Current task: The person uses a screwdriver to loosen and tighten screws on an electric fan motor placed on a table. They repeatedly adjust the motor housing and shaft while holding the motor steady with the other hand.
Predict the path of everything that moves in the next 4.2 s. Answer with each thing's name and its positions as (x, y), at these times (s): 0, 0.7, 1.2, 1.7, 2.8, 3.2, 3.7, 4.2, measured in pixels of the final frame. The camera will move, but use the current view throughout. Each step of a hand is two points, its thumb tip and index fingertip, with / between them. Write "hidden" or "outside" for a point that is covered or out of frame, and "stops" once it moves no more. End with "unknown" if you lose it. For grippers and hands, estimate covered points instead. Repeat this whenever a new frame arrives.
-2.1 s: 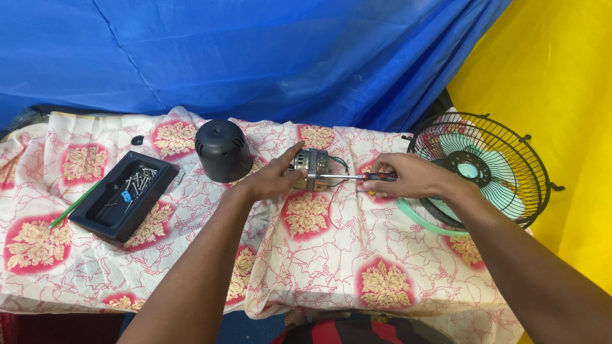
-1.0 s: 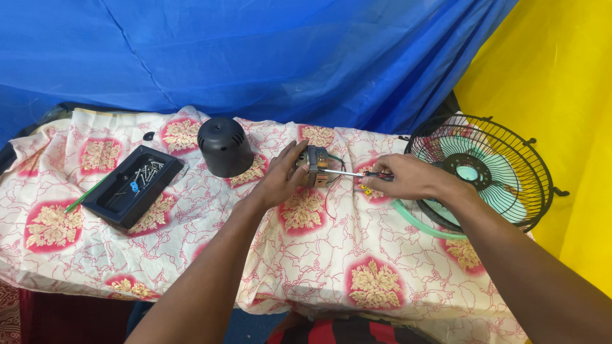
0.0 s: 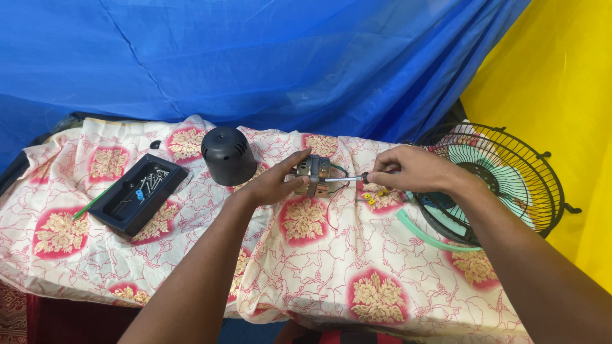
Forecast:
screwdriver with black and red handle: (361, 178) (359, 181) (357, 185) (348, 186) (346, 181) stops
metal electric fan motor: (314, 176) (313, 175) (311, 174) (305, 172) (302, 167) (301, 166) (302, 169) (303, 173)
left hand: (307, 180)/(310, 149) (307, 181)/(310, 150) (313, 186)/(307, 152) (308, 183)/(301, 149) (308, 179)/(298, 144) (307, 178)/(297, 144) (307, 179)/(298, 146) (294, 178)/(297, 148)
right hand: (370, 179)/(377, 182) (369, 192)/(375, 182) (361, 198)/(369, 194) (351, 191)/(355, 188) (346, 189)/(353, 181) (344, 191)/(350, 173) (347, 187)/(349, 183) (348, 185)/(352, 178)

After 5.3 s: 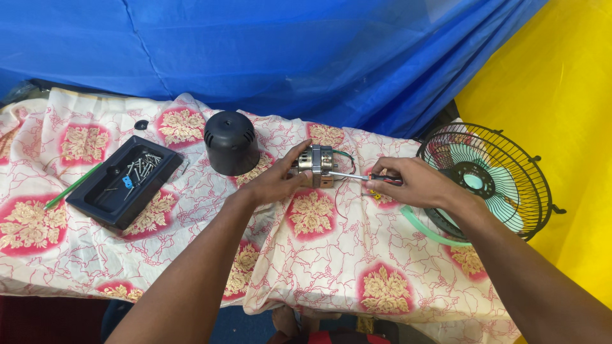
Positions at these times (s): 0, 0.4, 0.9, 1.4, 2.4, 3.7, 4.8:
right hand: (370, 187)/(373, 179) (374, 188)/(382, 175) (374, 192)/(386, 180) (374, 185)/(382, 182) (369, 194)/(376, 176) stops

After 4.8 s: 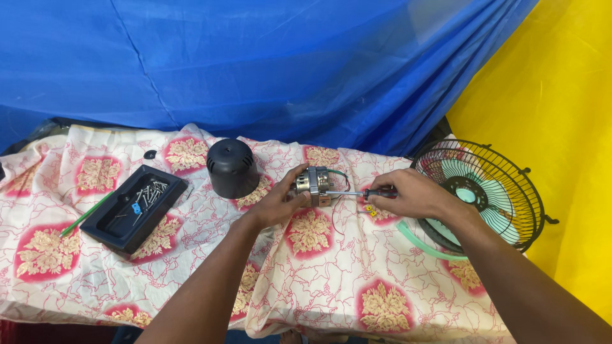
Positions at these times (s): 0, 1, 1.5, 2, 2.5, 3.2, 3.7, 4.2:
screwdriver with black and red handle: (362, 194) (364, 191) (362, 197) (363, 195) (369, 186) (365, 191) (363, 184) (364, 180)
left hand: (310, 196)/(307, 164) (312, 194)/(309, 165) (311, 196)/(309, 165) (311, 196)/(310, 165) (311, 194)/(307, 185) (307, 195)/(305, 187) stops
right hand: (372, 203)/(373, 196) (368, 194)/(375, 198) (372, 192)/(388, 211) (377, 186)/(378, 194) (390, 177)/(399, 174) (399, 190)/(400, 178) (404, 175)/(400, 176) (407, 167)/(402, 169)

